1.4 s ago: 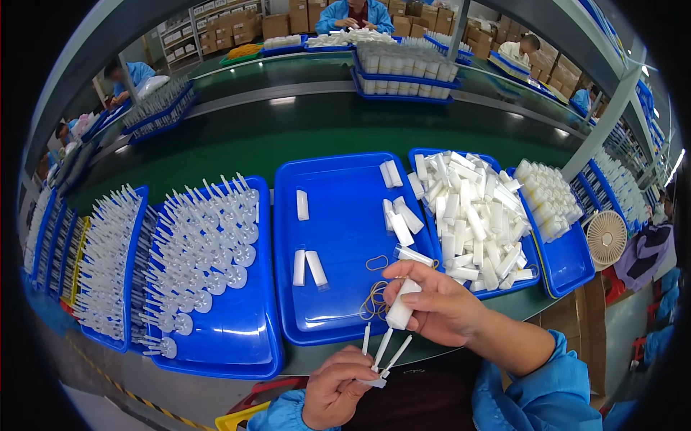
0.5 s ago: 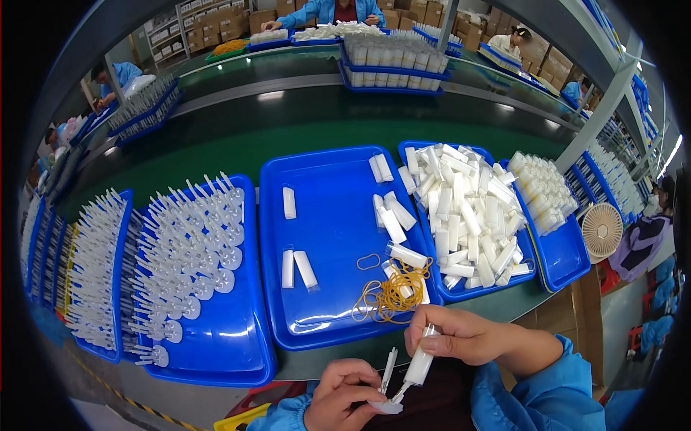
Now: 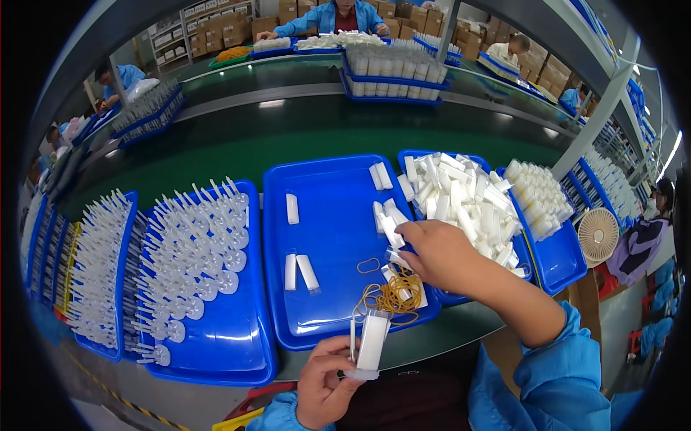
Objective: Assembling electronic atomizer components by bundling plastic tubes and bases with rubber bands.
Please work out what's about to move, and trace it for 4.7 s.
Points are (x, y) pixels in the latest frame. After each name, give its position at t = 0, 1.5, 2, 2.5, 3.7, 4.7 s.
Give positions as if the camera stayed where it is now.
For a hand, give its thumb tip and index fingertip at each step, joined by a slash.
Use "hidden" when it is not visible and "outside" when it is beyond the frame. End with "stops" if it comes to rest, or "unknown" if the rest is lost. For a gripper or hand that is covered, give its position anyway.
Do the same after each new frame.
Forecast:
clear plastic base with prongs: (362, 372) (373, 373) (359, 380) (329, 376) (366, 386) (341, 381)
white plastic tube: (373, 342) (391, 352) (376, 361) (350, 350) hidden hidden
white plastic tube: (402, 260) (389, 327) (356, 357) (330, 347) (385, 367) hidden
white plastic tube: (308, 273) (308, 273) (308, 273) (313, 276) (379, 336) (342, 351)
white plastic tube: (290, 272) (290, 272) (290, 272) (290, 272) (290, 272) (317, 294)
left hand: (365, 375)/(353, 366) (377, 379)/(378, 372) (362, 383)/(346, 367) (334, 377)/(320, 370) (362, 389)/(368, 388) (343, 381)/(333, 375)
right hand: (405, 262)/(399, 242) (387, 310)/(390, 308) (345, 340)/(340, 329) (325, 281)/(317, 263) (383, 349)/(370, 337) (334, 292)/(316, 285)

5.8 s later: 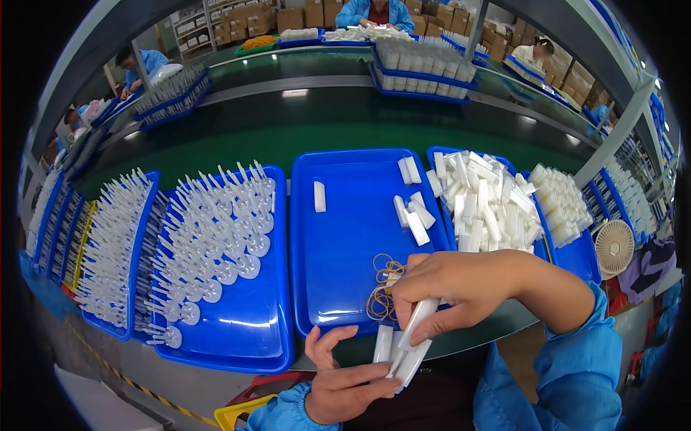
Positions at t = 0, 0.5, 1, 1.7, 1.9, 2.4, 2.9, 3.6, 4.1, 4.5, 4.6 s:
clear plastic base with prongs: (393, 383) (393, 380) (387, 374) (374, 372) (358, 367) (336, 344) (352, 386) (388, 383) (409, 379) (601, 226) (590, 228)
white plastic tube: (418, 323) (413, 339) (407, 346) hidden hidden hidden hidden hidden hidden hidden hidden
yellow rubber band: (382, 262) (382, 262) (382, 262) (382, 262) (382, 262) (374, 272) (407, 332) (402, 359) hidden hidden hidden
left hand: (392, 389)/(399, 385) (399, 380)/(395, 368) (370, 385)/(329, 298) (402, 385)/(401, 364) (396, 378)/(388, 366) (374, 347)/(357, 340) (395, 406)/(389, 378) (403, 370)/(377, 327) (396, 397)/(395, 338) (226, 339)/(220, 317) (214, 328)/(209, 310)
right hand: (415, 339)/(410, 324) (410, 354)/(404, 342) (399, 368)/(402, 346) (383, 391)/(341, 354) (381, 263)/(372, 248) (383, 266)/(382, 260) (431, 280)/(428, 289) (431, 365)/(398, 343) (418, 391)/(413, 370) (601, 231)/(613, 222) (596, 224)/(606, 217)

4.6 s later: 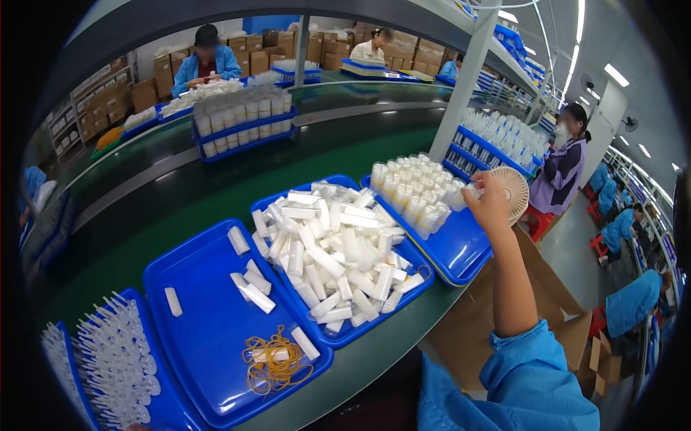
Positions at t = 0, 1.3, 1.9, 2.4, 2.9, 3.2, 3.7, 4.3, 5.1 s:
white plastic tube: (271, 354) (225, 346) (220, 344) (225, 361) (260, 383) (298, 400) outside (308, 430) (312, 430)
left hand: outside/(148, 429) outside outside outside/(263, 428) outside/(279, 429) outside outside outside outside
right hand: (467, 190)/(477, 177) (241, 347)/(233, 340) (240, 356)/(218, 337) (216, 359)/(202, 338) (253, 375)/(259, 363) (290, 389)/(295, 387) outside/(288, 427) (248, 352)/(244, 345) (241, 367)/(237, 364)

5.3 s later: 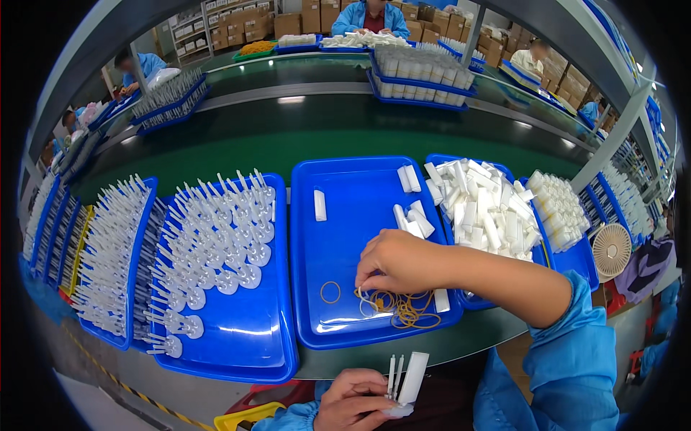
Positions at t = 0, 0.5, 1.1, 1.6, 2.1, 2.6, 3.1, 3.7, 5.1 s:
clear plastic base with prongs: (398, 408) (398, 409) (396, 403) (388, 395) (366, 381) (341, 358) (392, 370) (403, 372) (372, 366)
white plastic tube: (412, 378) (413, 377) (410, 371) (402, 365) (374, 346) (358, 323) (412, 345) (423, 351) hidden
white plastic tube: (320, 205) (320, 205) (320, 205) (320, 205) (320, 205) (318, 216) (410, 295) (433, 315) (389, 340)
pale rubber band: (368, 304) (368, 301) (377, 239) (408, 171) (431, 116) stops
left hand: (396, 410)/(395, 401) (396, 410)/(393, 401) (391, 403)/(385, 395) (395, 398)/(387, 392) (367, 386)/(356, 375) (339, 362)/(330, 346) (392, 377)/(394, 373) (401, 377)/(407, 373) (374, 369)/(365, 359)
right hand: (370, 287)/(364, 284) (371, 296)/(372, 289) (397, 238)/(398, 234) (397, 282)/(389, 275) (397, 217)/(398, 216) (328, 218)/(317, 214) (407, 292)/(386, 268) (433, 308)/(435, 299) (396, 250)/(392, 226)

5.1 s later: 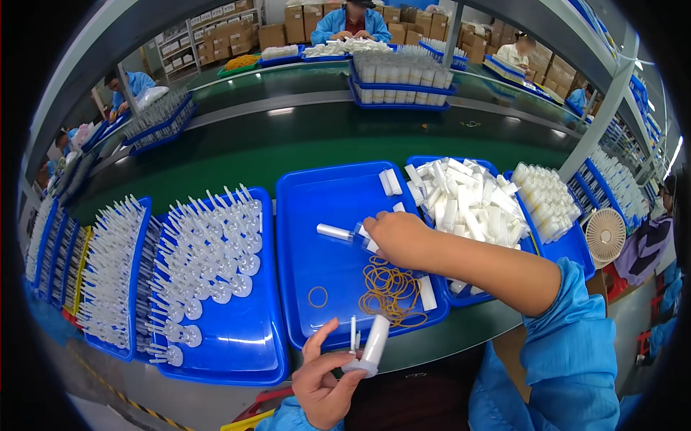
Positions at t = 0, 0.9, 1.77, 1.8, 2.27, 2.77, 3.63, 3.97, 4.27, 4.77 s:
clear plastic base with prongs: (360, 366) (380, 371) (381, 375) (374, 367) (367, 365) (381, 368) (397, 383) (362, 404) (361, 382) (319, 362)
white plastic tube: (375, 340) (402, 344) hidden hidden hidden hidden hidden hidden hidden hidden
white plastic tube: (374, 244) (390, 295) (382, 352) (376, 343) (375, 336) (397, 341) hidden hidden hidden hidden
white plastic tube: (365, 231) (369, 234) (369, 234) (369, 234) (368, 249) (379, 302) (398, 358) hidden hidden hidden
left hand: (362, 369)/(353, 359) (383, 374)/(382, 366) (379, 372)/(363, 367) (375, 367)/(360, 362) (370, 367)/(363, 361) (386, 372)/(384, 362) (401, 388)/(355, 356) (389, 418)/(396, 363) (394, 401)/(385, 385) (352, 361)/(338, 352)
right hand: (382, 253)/(376, 231) (383, 278)/(369, 277) (370, 333)/(368, 327) (363, 313)/(361, 307) (364, 257)/(350, 229) (377, 294)/(365, 282) (393, 354)/(393, 347) outside/(373, 421) (340, 312)/(329, 299) (335, 300)/(331, 290)

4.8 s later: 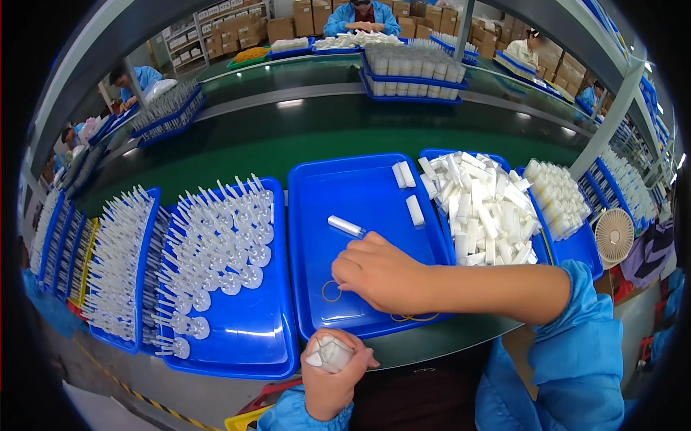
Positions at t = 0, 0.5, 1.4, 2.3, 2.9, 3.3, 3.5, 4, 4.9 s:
clear plastic base with prongs: (329, 354) (312, 346) (376, 369) (390, 371) (412, 354) (406, 364) (408, 372) (599, 225) hidden
yellow rubber band: (331, 290) (342, 294) (416, 345) (417, 350) (397, 355) hidden hidden hidden hidden
left hand: (363, 353)/(349, 344) (347, 339)/(329, 329) (412, 388)/(400, 374) (412, 355)/(315, 315) (417, 378)/(376, 293) (415, 376)/(378, 300) (423, 374)/(371, 303) (267, 371)/(255, 337) (188, 336)/(178, 323)
right hand: (347, 291)/(344, 281) (349, 289)/(344, 282) (422, 338)/(415, 322) (456, 350)/(419, 326) (409, 370)/(407, 336) (405, 384)/(394, 344) (404, 388)/(393, 358) (598, 229)/(611, 220) (469, 217)/(463, 200)

